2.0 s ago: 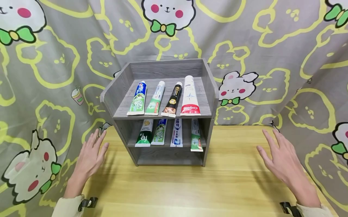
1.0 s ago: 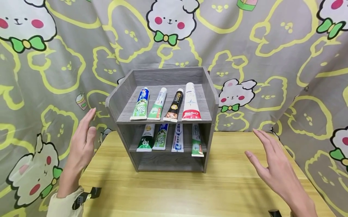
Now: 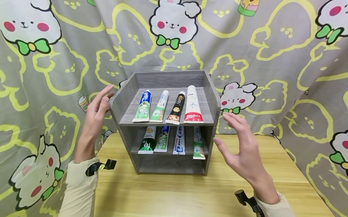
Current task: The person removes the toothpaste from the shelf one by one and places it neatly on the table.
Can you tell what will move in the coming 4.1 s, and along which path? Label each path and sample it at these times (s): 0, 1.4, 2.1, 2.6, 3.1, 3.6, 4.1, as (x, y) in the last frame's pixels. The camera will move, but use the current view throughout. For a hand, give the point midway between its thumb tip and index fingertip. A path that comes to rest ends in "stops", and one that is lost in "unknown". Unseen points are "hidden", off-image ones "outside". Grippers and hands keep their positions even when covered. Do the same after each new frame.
white and red Colgate toothpaste tube: (192, 105) (192, 101) (190, 101) (191, 101) (192, 99) (198, 106) (211, 111)
right hand: (221, 128) (186, 106) (185, 107) (191, 101) (191, 104) (198, 115) (214, 126)

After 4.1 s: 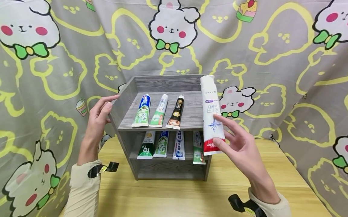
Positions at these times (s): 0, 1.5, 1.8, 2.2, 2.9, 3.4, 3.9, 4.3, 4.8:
white and red Colgate toothpaste tube: (212, 115) (243, 124) (242, 125) (238, 127) (231, 135) (228, 140) (225, 146) (224, 149) (222, 151)
right hand: (215, 131) (249, 139) (247, 137) (242, 137) (234, 143) (231, 147) (229, 152) (228, 154) (226, 156)

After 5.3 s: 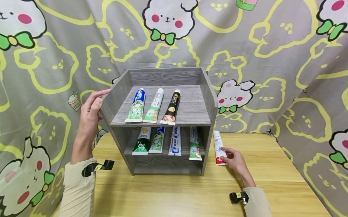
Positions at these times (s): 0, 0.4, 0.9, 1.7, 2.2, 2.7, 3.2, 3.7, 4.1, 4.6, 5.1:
right hand: (223, 155) (224, 155) (227, 151) (234, 139) (238, 136) (238, 138) (228, 143) (204, 138) (184, 126) (168, 108) (163, 106)

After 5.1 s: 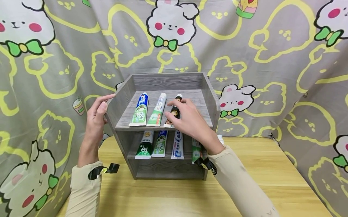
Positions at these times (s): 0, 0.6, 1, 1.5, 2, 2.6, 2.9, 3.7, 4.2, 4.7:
black toothpaste tube: (175, 111) (175, 110) (178, 108) (181, 103) (184, 106) (191, 112) (196, 119) (216, 132) (235, 132) (239, 130)
right hand: (166, 110) (172, 112) (174, 109) (179, 106) (182, 111) (189, 121) (195, 131) (217, 148) (237, 148) (241, 142)

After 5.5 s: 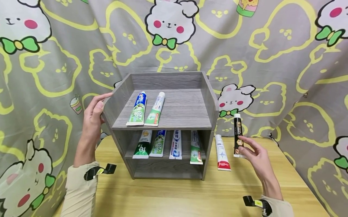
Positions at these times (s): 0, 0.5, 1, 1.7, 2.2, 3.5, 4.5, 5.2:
black toothpaste tube: (239, 136) (238, 140) (237, 146) (236, 152) (235, 153) (238, 154) stops
right hand: (241, 143) (241, 147) (241, 152) (240, 156) (238, 158) (243, 153) (247, 141) (237, 143)

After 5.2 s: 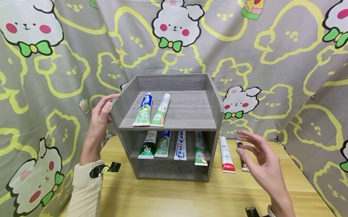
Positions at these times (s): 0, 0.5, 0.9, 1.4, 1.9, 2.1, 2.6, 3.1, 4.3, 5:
white and light green toothpaste tube: (162, 110) (162, 110) (162, 110) (162, 110) (162, 110) (162, 109) (164, 109) (170, 107) (179, 105) (189, 119)
right hand: (242, 144) (210, 139) (189, 127) (166, 110) (154, 106) (152, 108) (158, 111) (164, 109) (177, 109) (190, 127)

